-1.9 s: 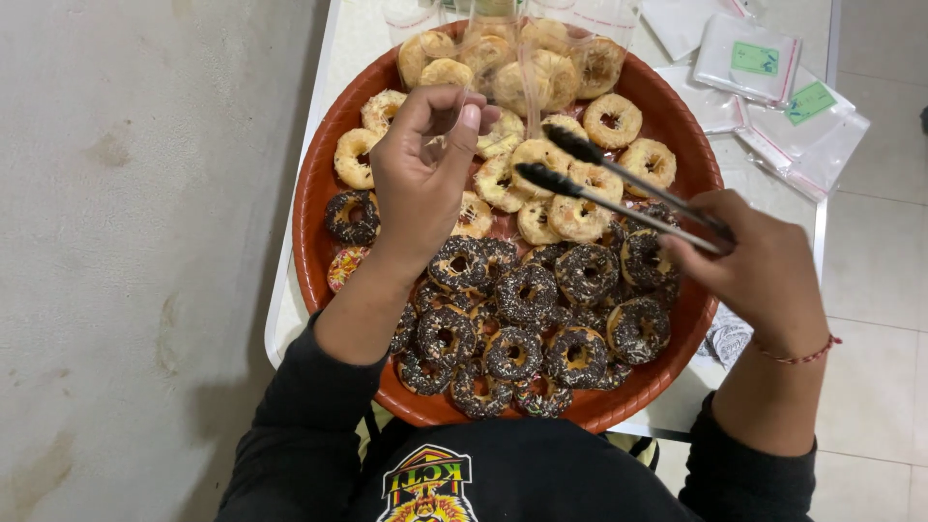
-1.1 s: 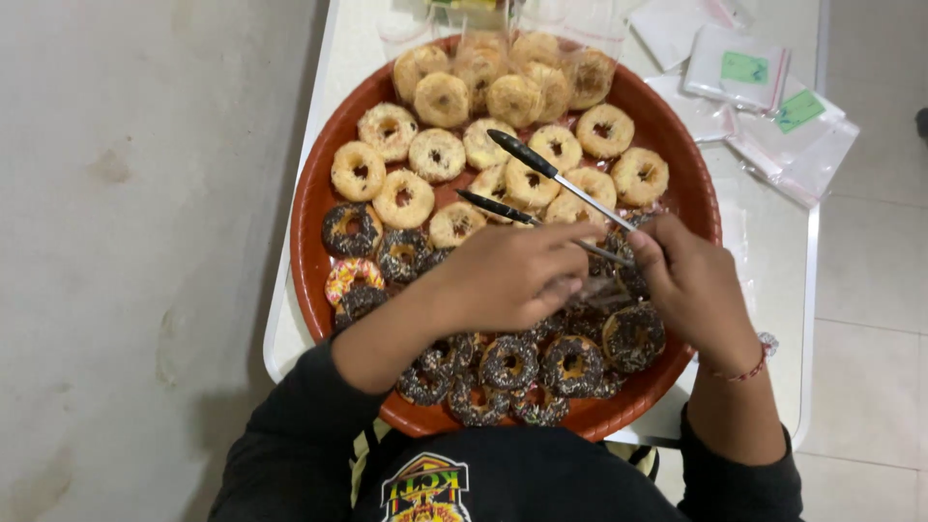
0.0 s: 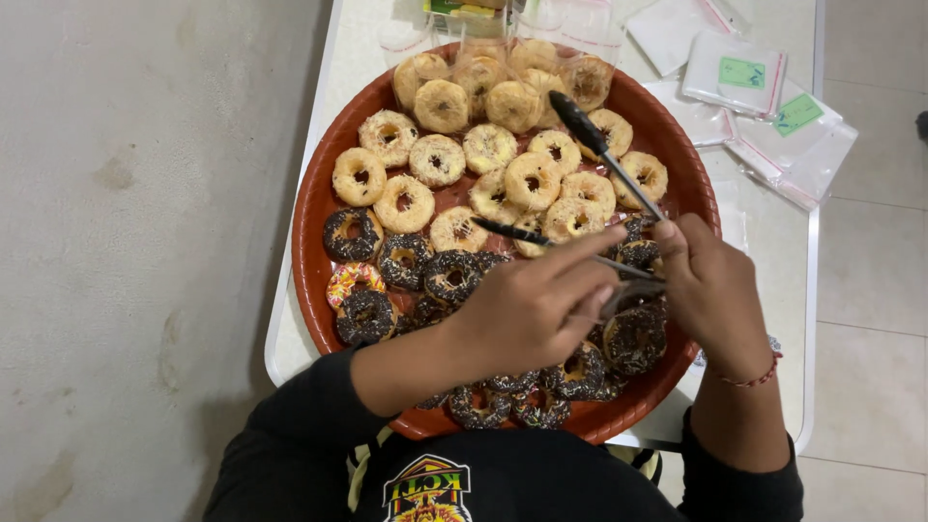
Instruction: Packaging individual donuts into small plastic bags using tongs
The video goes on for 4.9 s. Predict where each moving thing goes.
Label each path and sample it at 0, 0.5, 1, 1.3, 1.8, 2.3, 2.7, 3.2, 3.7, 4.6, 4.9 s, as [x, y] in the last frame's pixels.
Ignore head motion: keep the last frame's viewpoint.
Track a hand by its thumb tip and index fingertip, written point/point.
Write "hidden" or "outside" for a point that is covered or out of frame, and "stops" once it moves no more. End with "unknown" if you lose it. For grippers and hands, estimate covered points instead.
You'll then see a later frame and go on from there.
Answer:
metal tongs with black tips: [609, 220] [660, 207] [652, 197] [654, 195] [635, 205] [641, 211] [624, 220] [612, 241] [611, 199] [571, 207] [566, 209]
small clear plastic bag: [624, 294] [478, 107] [479, 105] [478, 109] [498, 121] [542, 170] [553, 193] [553, 242] [544, 173] [509, 165] [473, 166]
left hand: [599, 292]/[610, 286] [459, 134]/[458, 125] [459, 128]/[458, 122] [455, 125]/[458, 124] [483, 144]/[485, 132] [523, 182]/[538, 166] [533, 199]/[551, 177] [536, 248]/[576, 219] [563, 272]/[510, 97] [515, 186]/[467, 92] [487, 154]/[435, 92]
right hand: [660, 224]/[664, 263] [659, 258]/[707, 202] [667, 241]/[699, 206] [683, 225]/[709, 196] [669, 238]/[668, 221] [676, 240]/[670, 225] [671, 247]/[663, 227] [646, 262]/[639, 237] [645, 232]/[651, 207] [606, 251]/[622, 210] [596, 252]/[613, 213]

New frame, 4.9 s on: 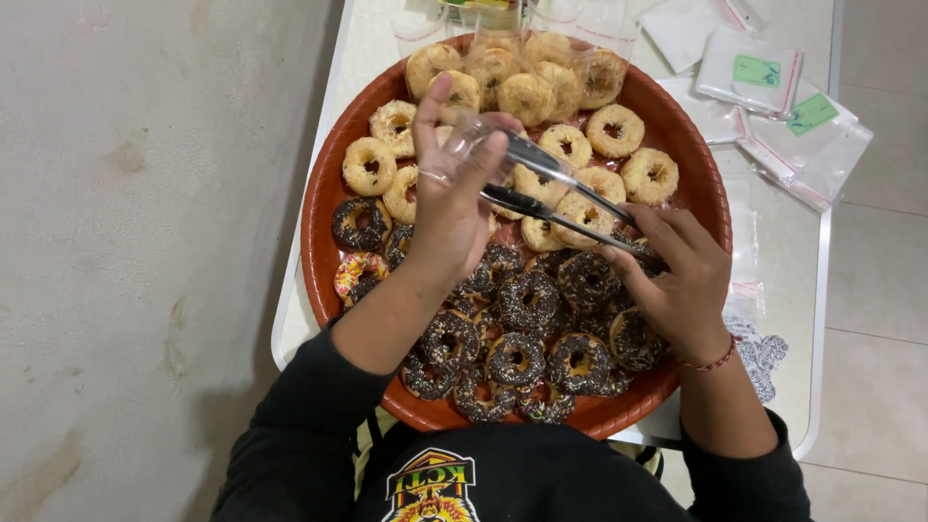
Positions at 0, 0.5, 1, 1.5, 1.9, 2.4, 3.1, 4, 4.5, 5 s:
metal tongs with black tips: [577, 203] [650, 199] [653, 188] [657, 177] [651, 161] [638, 168] [633, 169] [639, 195] [634, 221] [621, 229]
small clear plastic bag: [486, 157] [438, 139] [440, 136] [439, 134] [438, 135] [441, 137] [442, 135] [448, 130] [435, 137] [450, 138]
pale yellow donut: [541, 178] [541, 178] [541, 178] [541, 178] [532, 174] [530, 176] [529, 174] [535, 165] [530, 183] [516, 193]
left hand: [500, 144]/[449, 81] [440, 114]/[402, 88] [436, 116]/[403, 89] [430, 112]/[404, 90] [430, 111]/[404, 93] [430, 113]/[404, 91] [428, 111]/[402, 91] [436, 110]/[409, 86] [448, 130]/[418, 80] [454, 143]/[428, 87]
right hand: [606, 247]/[624, 208] [675, 229]/[694, 203] [682, 212]/[685, 204] [700, 182]/[713, 203] [699, 165]/[710, 168] [675, 168]/[693, 200] [671, 166]/[690, 188] [683, 216]/[671, 206] [671, 244]/[657, 250] [658, 250]/[665, 275]

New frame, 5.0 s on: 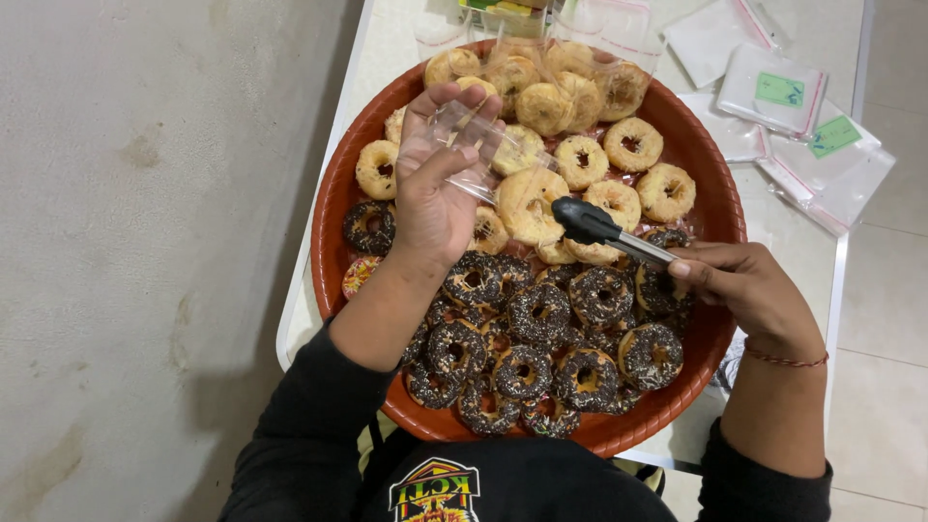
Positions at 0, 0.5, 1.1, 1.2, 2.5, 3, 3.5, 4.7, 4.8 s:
metal tongs with black tips: [635, 245] [638, 241] [639, 229] [637, 226] [640, 216] [638, 218] [656, 211] [632, 211] [633, 211]
small clear plastic bag: [471, 149] [480, 153] [489, 154] [488, 152] [515, 121] [517, 125] [507, 126] [520, 132] [520, 132]
pale yellow donut: [532, 204] [539, 199] [544, 174] [544, 170] [550, 154] [549, 156] [534, 142] stops
left hand: [475, 154]/[451, 96] [487, 160]/[466, 98] [498, 170]/[468, 97] [500, 170]/[464, 90] [525, 153]/[505, 100] [537, 161]/[512, 109] [515, 150]/[492, 107] [526, 156]/[503, 109] [526, 156]/[505, 110]
right hand: [673, 268]/[678, 294] [677, 266]/[670, 285] [676, 258]/[679, 291] [675, 258]/[677, 286] [677, 252]/[670, 233] [675, 255]/[666, 235] [681, 255]/[700, 213] [665, 253]/[688, 219] [664, 253]/[687, 219]

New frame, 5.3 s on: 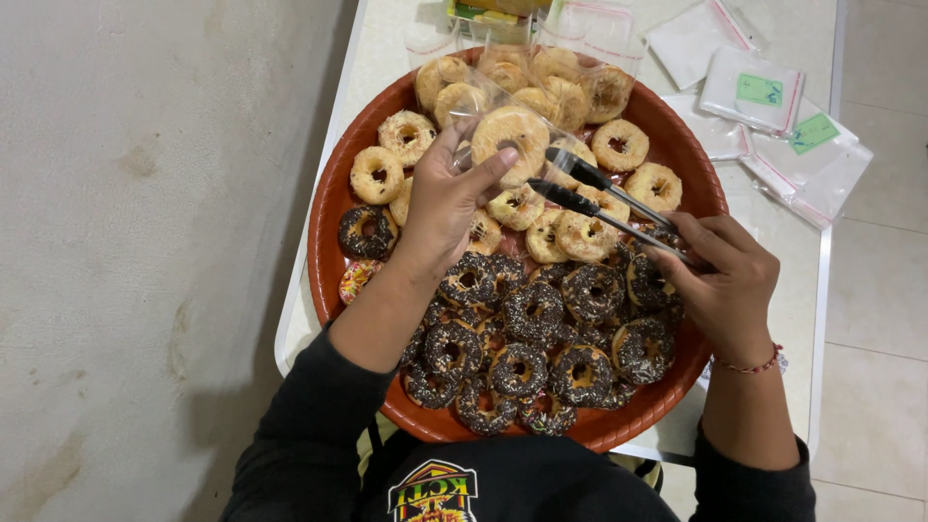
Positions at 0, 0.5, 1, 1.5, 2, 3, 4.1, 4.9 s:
metal tongs with black tips: [616, 210] [621, 211] [619, 211] [614, 212] [623, 211] [586, 258] [671, 174] [505, 227]
small clear plastic bag: [505, 135] [509, 136] [509, 137] [511, 139] [482, 123] [450, 110] [432, 109] [394, 98]
pale yellow donut: [510, 145] [511, 144] [509, 143] [508, 144] [467, 119] [443, 111] [426, 111] [387, 100]
pale yellow donut: [619, 145] [619, 145] [619, 145] [619, 145] [619, 145] [619, 145] [616, 147] [439, 187]
left hand: [511, 156]/[487, 114] [513, 155]/[484, 111] [519, 163]/[480, 111] [527, 171]/[503, 134] [492, 145]/[461, 109] [467, 129]/[424, 90] [452, 126]/[403, 89] [419, 118]/[371, 92]
right hand: [647, 248]/[668, 214] [654, 247]/[669, 221] [649, 248]/[665, 221] [646, 247]/[662, 223] [652, 254]/[672, 216] [621, 287]/[629, 243] [720, 166]/[738, 214] [527, 235]/[541, 220]

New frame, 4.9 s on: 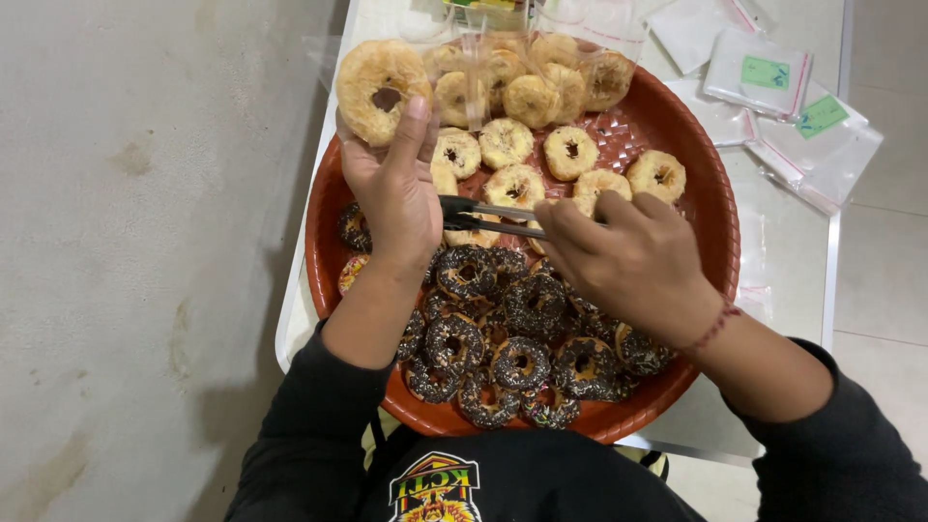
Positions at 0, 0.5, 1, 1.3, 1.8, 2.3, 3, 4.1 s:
metal tongs with black tips: [508, 220] [586, 191] [684, 146] [676, 147] [664, 152] [589, 196] [617, 258] [569, 290]
small clear plastic bag: [392, 90] [389, 92] [397, 91] [397, 94] [394, 93] [392, 93] [399, 93] [568, 104]
pale yellow donut: [384, 93] [382, 95] [388, 95] [390, 96] [387, 96] [384, 96] [392, 94] [558, 105]
pale yellow donut: [439, 181] [405, 198] stops
pale yellow donut: [570, 152] [570, 152] [570, 152] [570, 152] [561, 155] [489, 206] [469, 208] [469, 208]
left hand: [417, 110]/[369, 85] [417, 112]/[364, 83] [423, 112]/[372, 85] [423, 111]/[375, 85] [420, 112]/[370, 86] [417, 112]/[374, 87] [422, 113]/[376, 89] [516, 154]/[482, 103]
right hand: [530, 229]/[545, 212] [619, 208]/[635, 183] [721, 155]/[739, 155] [715, 148]/[764, 177] [715, 154]/[722, 170] [641, 198]/[643, 204] [666, 283]/[651, 234] [601, 110]/[596, 101]

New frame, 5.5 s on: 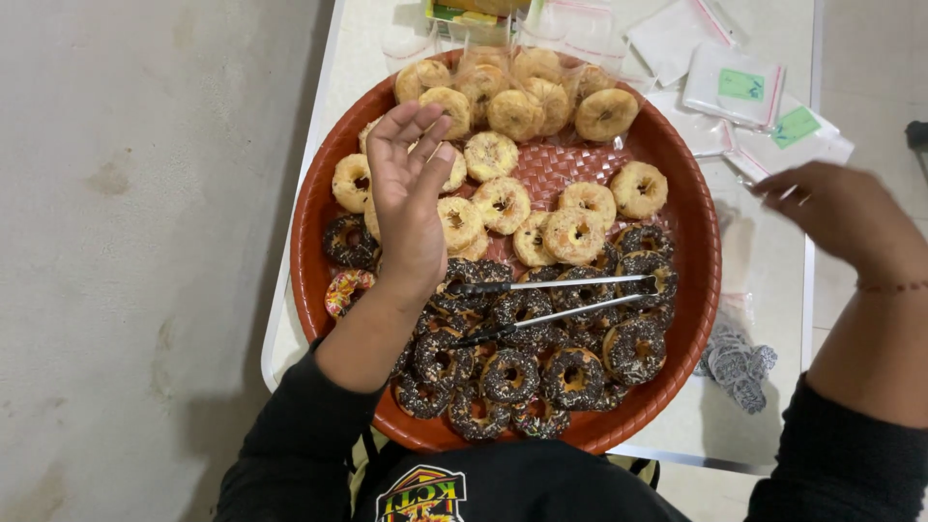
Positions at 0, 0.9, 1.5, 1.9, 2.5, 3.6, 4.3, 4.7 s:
small clear plastic bag: hidden [782, 251] [581, 256] [579, 197] [562, 189] [575, 223] [567, 252] [570, 246]
left hand: [450, 152]/[416, 110] [479, 164]/[468, 125] [566, 272]/[581, 206] [543, 208]/[526, 162] [549, 211]/[530, 166] [557, 232]/[564, 216] [560, 247]/[566, 199] [562, 253]/[573, 217]
right hand: [766, 201]/[756, 197] [806, 220]/[807, 205] [597, 248]/[605, 222] [599, 250]/[657, 186] [564, 302]/[553, 275] [617, 273]/[605, 232] [605, 297]/[586, 264] [587, 287]/[584, 241]

